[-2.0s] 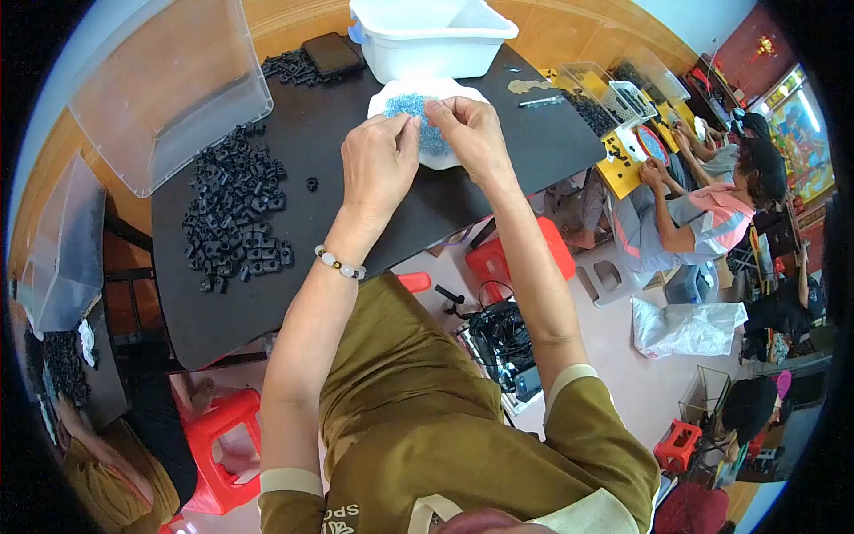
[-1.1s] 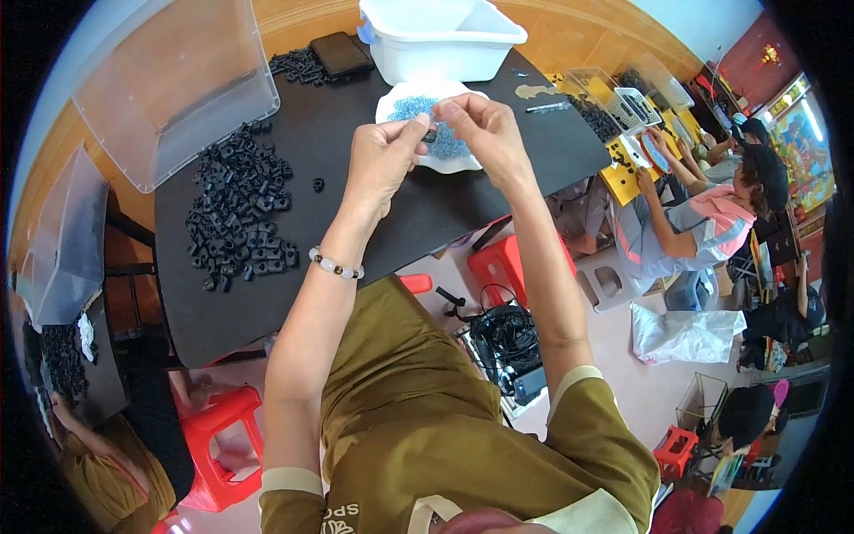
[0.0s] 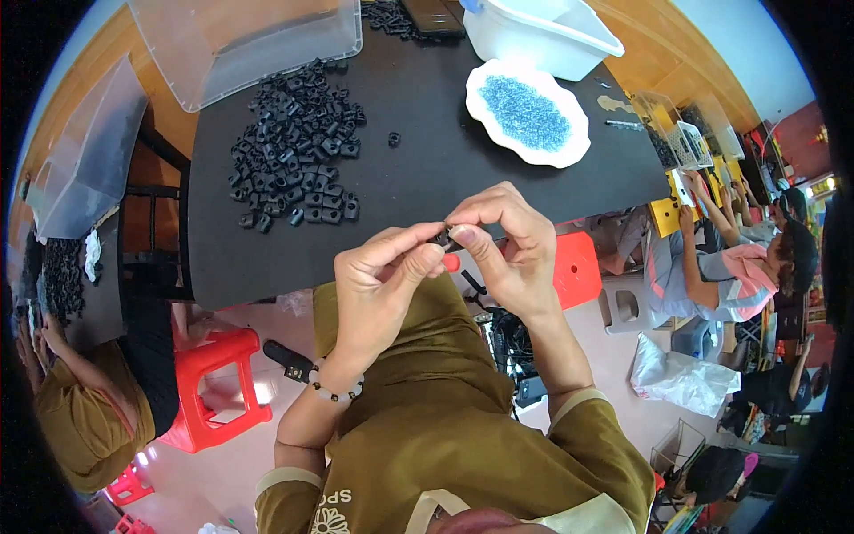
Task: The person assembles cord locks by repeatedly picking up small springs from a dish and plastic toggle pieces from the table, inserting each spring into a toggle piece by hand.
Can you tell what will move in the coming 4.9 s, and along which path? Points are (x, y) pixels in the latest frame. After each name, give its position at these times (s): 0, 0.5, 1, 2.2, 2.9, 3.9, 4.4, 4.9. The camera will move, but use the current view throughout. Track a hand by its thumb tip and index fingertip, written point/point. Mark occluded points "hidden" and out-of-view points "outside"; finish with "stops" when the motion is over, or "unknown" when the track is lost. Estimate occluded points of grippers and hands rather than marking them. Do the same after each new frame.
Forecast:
black cord lock barrel: (442, 240) (417, 251) (398, 249) (390, 247) (413, 269) (426, 289) (417, 291) (417, 286)
black cord lock plunger: (394, 139) (394, 139) (394, 139) (423, 231) (426, 266) (433, 287) (425, 288) (423, 284)
left hand: (437, 250)/(439, 224) (404, 257)/(416, 236) (392, 263)/(397, 235) (395, 261)/(389, 230) (418, 278)/(414, 252) (411, 297)/(423, 274) (404, 302)/(412, 277) (408, 297)/(414, 273)
right hand: (454, 232)/(460, 223) (426, 259)/(426, 237) (416, 131)/(410, 114) (431, 225)/(428, 216) (434, 263)/(436, 260) (431, 282)/(444, 285) (428, 282)/(439, 283) (428, 275)/(434, 282)

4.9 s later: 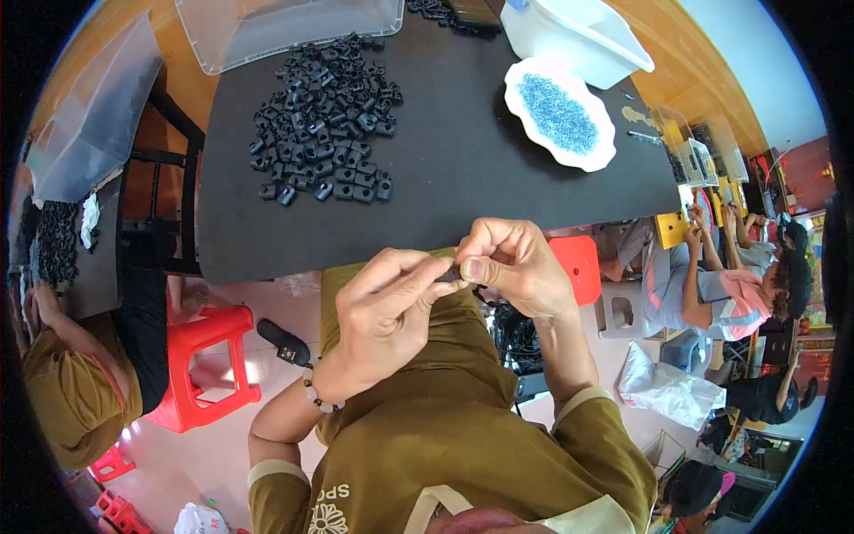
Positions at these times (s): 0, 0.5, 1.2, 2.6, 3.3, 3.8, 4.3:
black cord lock barrel: (448, 274) (436, 260) (455, 281) (441, 261) (448, 262) (454, 268) (457, 278)
black cord lock plunger: (458, 272) (451, 258) (462, 280) (472, 253) (476, 250) (471, 265) (467, 277)
left hand: (437, 285)/(449, 261) (438, 270)/(438, 243) (434, 289)/(455, 267) (448, 273)/(444, 250) (451, 272)/(446, 245) (456, 277)/(456, 250) (440, 284)/(458, 261)
right hand: (463, 264)/(467, 271) (460, 252)/(457, 251) (462, 273)/(469, 276) (480, 250)/(479, 245) (481, 247)/(474, 238) (476, 258)/(483, 263) (470, 269)/(484, 279)

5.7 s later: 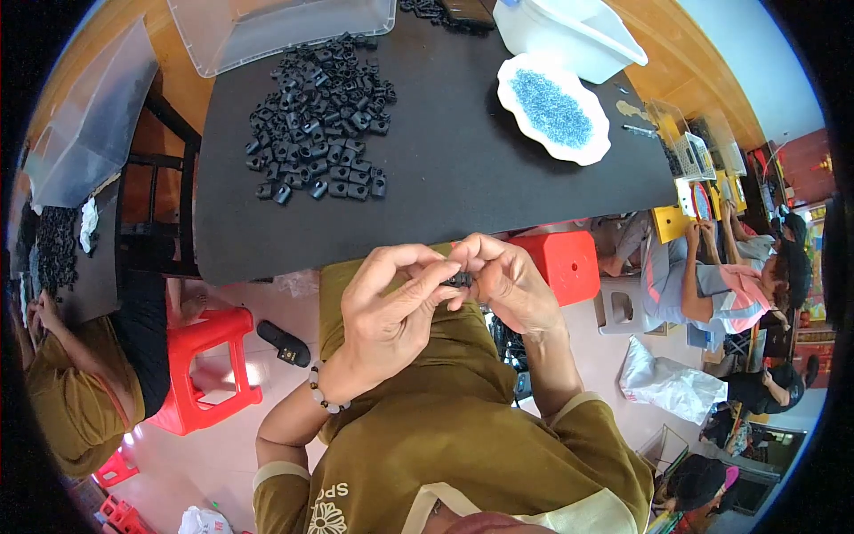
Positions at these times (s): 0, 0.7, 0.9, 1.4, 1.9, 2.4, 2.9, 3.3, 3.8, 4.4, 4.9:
black cord lock barrel: (455, 280) (460, 290) (459, 292) (453, 261) (456, 236) outside hidden hidden hidden hidden hidden
black cord lock barrel: hidden hidden hidden hidden hidden hidden hidden hidden hidden (400, 120) (447, 214)
left hand: (441, 286)/(456, 263) (457, 295)/(459, 273) (457, 299)/(460, 275) (441, 276)/(450, 248) (451, 255)/(453, 223) (429, 232)/(426, 228) (427, 233)/(422, 233) (426, 231)/(423, 230) (428, 232)/(422, 230) (422, 227)/(417, 226) (443, 228)/(442, 200)
right hand: (490, 275)/(452, 267) (490, 276)/(435, 284) (481, 276)/(433, 285) (505, 241)/(450, 252) (471, 230)/(470, 230) (584, 3)/(584, 6) (516, 53)/(519, 44) (435, 130)/(431, 112) (393, 130)/(388, 112) (412, 131)/(412, 118) (457, 227)/(461, 201)

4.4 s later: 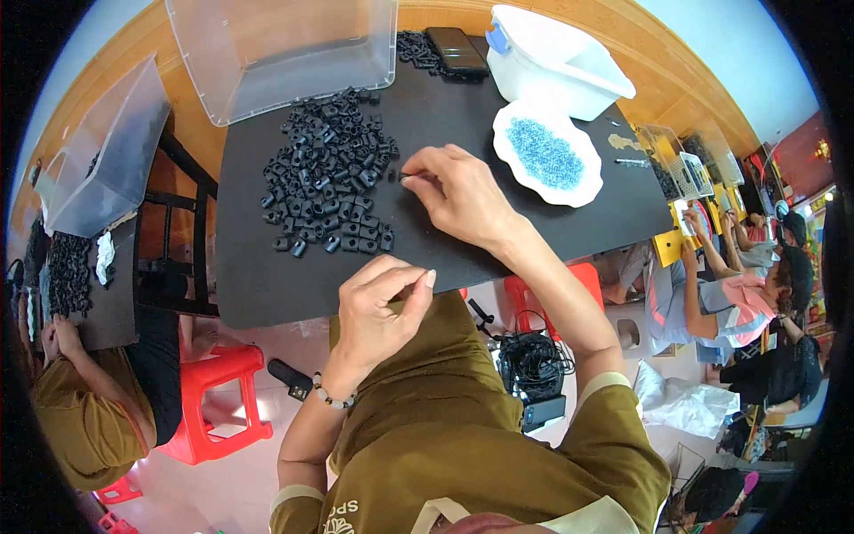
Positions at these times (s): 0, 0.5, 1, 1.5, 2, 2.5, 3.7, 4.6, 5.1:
black cord lock barrel: (404, 176) (450, 267) (466, 288) (440, 271) (440, 264) (441, 266) (463, 264) (402, 276) (403, 274)
left hand: (428, 277)/(423, 276) (446, 279)/(444, 253) (458, 292)/(461, 275) (437, 276)/(443, 263) (438, 273)/(442, 254) (441, 275)/(443, 255) (460, 275)/(460, 248) (405, 289)/(403, 263) (407, 287)/(404, 262)
right hand: (415, 187)/(415, 174) (459, 278)/(462, 255) (478, 299)/(487, 274) (541, 163)/(545, 158) (536, 163)/(538, 158) (514, 138)/(514, 135) (485, 253)/(479, 256) (398, 174)/(406, 165) (393, 176)/(400, 168)

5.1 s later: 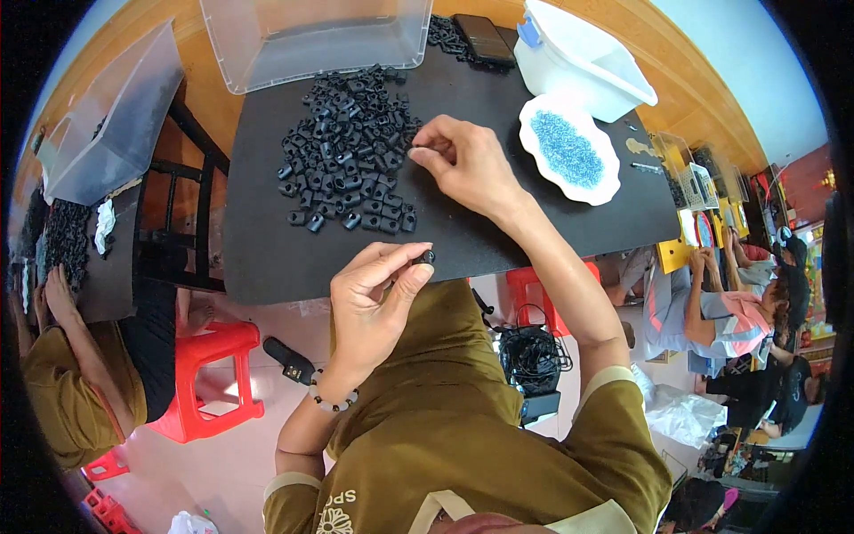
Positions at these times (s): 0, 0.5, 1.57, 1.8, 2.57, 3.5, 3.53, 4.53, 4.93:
black cord lock barrel: (426, 256) (443, 267) (465, 295) (466, 304) (438, 270) (412, 224) (412, 224) (454, 221) (463, 269)
black cord lock plunger: (411, 150) (477, 252) (476, 293) (474, 303) hidden (440, 206) stops
black cord lock plunger: hidden hidden hidden hidden hidden hidden hidden (469, 185) (480, 268)
left hand: (430, 270)/(428, 244) (444, 277)/(443, 251) (449, 301)/(471, 279) (441, 313)/(469, 287) (453, 275)/(454, 259) (413, 236)/(412, 217) (413, 237)/(412, 217) (452, 233)/(454, 209) (465, 280)/(463, 252)
right hand: (419, 156)/(426, 149) (484, 246)/(472, 240) (477, 299)/(487, 290) (474, 309)/(488, 301) (448, 260)/(454, 258) (424, 144)/(435, 145) (425, 140)/(437, 138) (478, 183)/(473, 179) (491, 267)/(483, 258)

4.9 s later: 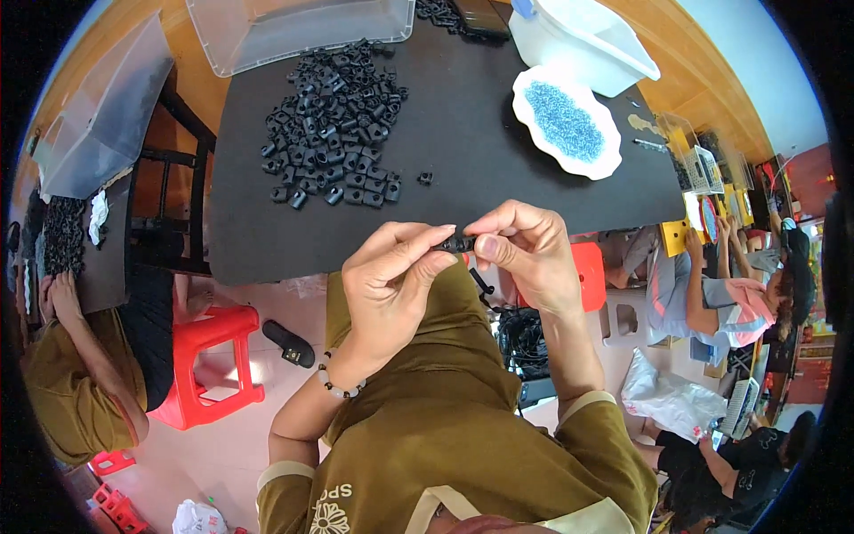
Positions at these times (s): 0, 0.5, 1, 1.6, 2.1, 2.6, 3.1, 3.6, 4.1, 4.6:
black cord lock barrel: (448, 244) (455, 258) (457, 274) (462, 274) (478, 278) (464, 270) hidden hidden hidden hidden
black cord lock plunger: (467, 243) (469, 254) (465, 273) (470, 272) (488, 277) hidden hidden hidden hidden hidden
black cord lock barrel: hidden hidden hidden hidden hidden hidden hidden hidden (380, 124) (422, 238)
left hand: (451, 256)/(448, 226) (447, 266)/(458, 239) (436, 281)/(458, 256) (453, 283)/(463, 258) (466, 289)/(479, 259) (456, 280)/(463, 254) (427, 257)/(444, 227) (436, 254)/(443, 233) (425, 251)/(434, 231) (426, 248)/(422, 212)
right hand: (478, 241)/(470, 232) (476, 257)/(474, 249) (465, 270)/(473, 271) (473, 272)/(475, 266) (507, 263)/(448, 271) (484, 262)/(453, 258) (547, 91)/(546, 96) (436, 114)/(436, 101) (392, 138)/(385, 116) (431, 241)/(416, 235)

